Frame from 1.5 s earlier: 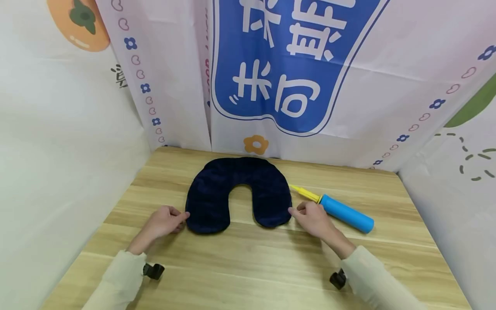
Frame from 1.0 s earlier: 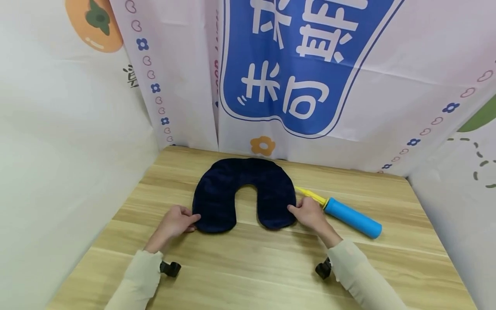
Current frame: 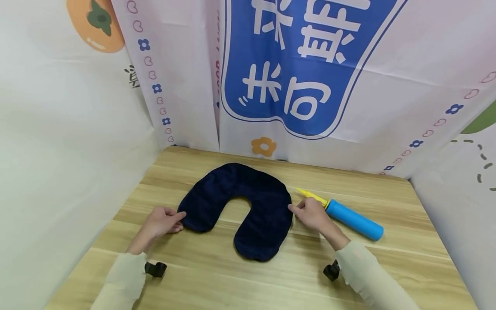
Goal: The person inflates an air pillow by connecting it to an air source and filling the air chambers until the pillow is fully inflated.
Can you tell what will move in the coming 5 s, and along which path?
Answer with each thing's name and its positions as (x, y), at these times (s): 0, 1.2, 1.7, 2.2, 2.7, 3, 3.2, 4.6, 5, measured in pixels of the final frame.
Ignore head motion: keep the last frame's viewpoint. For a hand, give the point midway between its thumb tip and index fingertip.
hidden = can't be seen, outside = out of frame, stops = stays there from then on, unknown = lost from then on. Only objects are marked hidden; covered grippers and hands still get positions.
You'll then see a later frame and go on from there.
navy U-shaped inflatable neck pillow: (245, 184) (269, 203) (270, 204) (273, 216) (269, 222) (265, 230) (262, 237) (254, 219) (254, 219)
left hand: (177, 217) (197, 225) (216, 240) (203, 217) (198, 236) (194, 217) (195, 209) (205, 217) (230, 244)
right hand: (284, 212) (293, 214) (289, 213) (287, 242) (285, 210) (288, 222) (286, 238) (283, 215) (259, 249)

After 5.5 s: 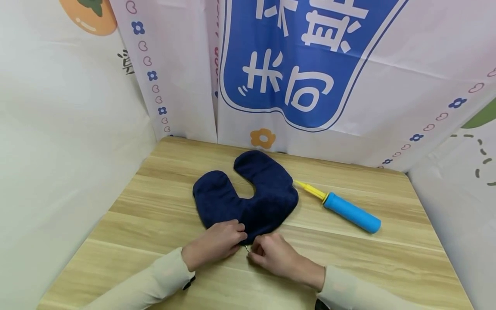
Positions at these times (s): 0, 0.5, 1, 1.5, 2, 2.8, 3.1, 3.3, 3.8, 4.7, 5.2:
left hand: (234, 243) (236, 241) (239, 231) (238, 232) (237, 232) (239, 232) (243, 230) (244, 228) (244, 229) (239, 230) (250, 227)
right hand: (244, 253) (243, 251) (243, 238) (243, 234) (246, 236) (249, 234) (253, 233) (255, 233) (257, 233) (264, 231) (264, 231)

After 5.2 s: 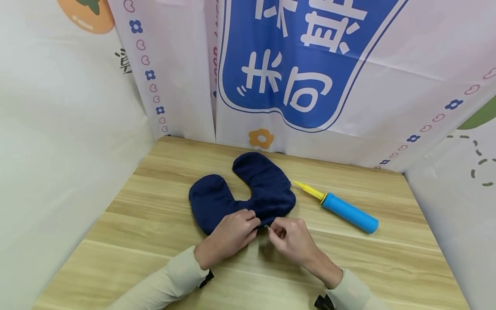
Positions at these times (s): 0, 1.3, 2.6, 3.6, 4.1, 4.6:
navy U-shaped inflatable neck pillow: (250, 208) (247, 213) (245, 215) (245, 224) stops
left hand: (249, 228) (258, 226) (263, 227) (248, 245) (220, 244) (211, 232)
right hand: (263, 232) (274, 228) (287, 217) (284, 224) (275, 224) (277, 218)

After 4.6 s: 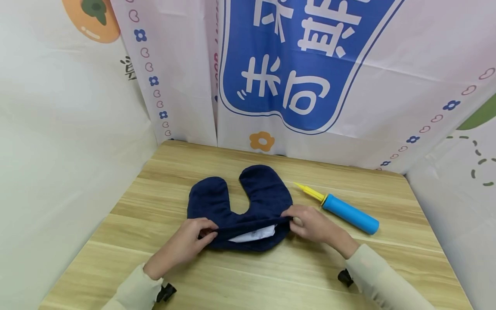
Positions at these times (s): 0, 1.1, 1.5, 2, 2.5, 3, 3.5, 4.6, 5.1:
left hand: (212, 233) (218, 223) (245, 226) (244, 222) (245, 223) (250, 229) (252, 216) stops
right hand: (277, 219) (269, 207) (270, 209) (253, 234) (247, 234) (248, 229) (248, 215) (324, 209) (349, 215)

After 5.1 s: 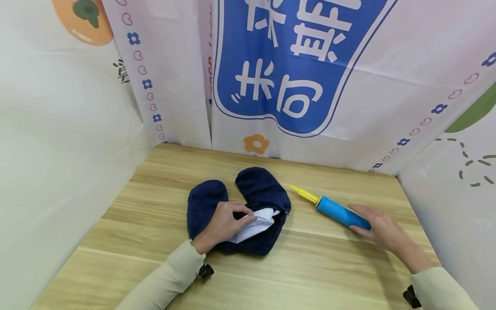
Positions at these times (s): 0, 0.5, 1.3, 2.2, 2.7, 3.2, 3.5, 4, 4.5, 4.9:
navy U-shaped inflatable neck pillow: (246, 225) (245, 220) (245, 199) (247, 201) (249, 201) (248, 203) stops
blue hand pump with yellow nozzle: (336, 212) (335, 211) (332, 196) (303, 202) (303, 205) (296, 214) (292, 216) (287, 216) (285, 220) (290, 220)
left hand: (249, 216) (247, 207) (247, 186) (251, 190) (251, 191) (252, 191) (251, 191) (247, 190) (245, 192) (244, 194)
right hand: (343, 216) (336, 214) (336, 203) (306, 207) (307, 212) (303, 222) (297, 225) (291, 228) (290, 233) (296, 228)

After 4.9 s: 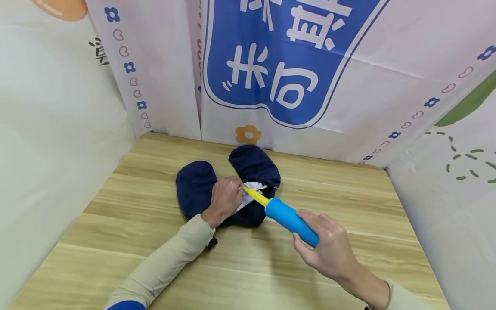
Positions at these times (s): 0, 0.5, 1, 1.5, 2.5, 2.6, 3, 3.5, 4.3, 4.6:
navy U-shaped inflatable neck pillow: (237, 198) (236, 198) (231, 193) (228, 191) (215, 181) (215, 182) stops
blue hand pump with yellow nozzle: (284, 215) (283, 216) (280, 213) (270, 215) (279, 235) (283, 238) (268, 225) (277, 227) (265, 215) (297, 235)
left hand: (235, 188) (233, 185) (238, 196) (243, 187) (229, 170) (229, 170) (232, 178) (234, 180) (232, 183) (236, 180)
right hand: (289, 223) (289, 224) (284, 224) (273, 225) (279, 246) (284, 250) (267, 234) (278, 236) (265, 225) (296, 244)

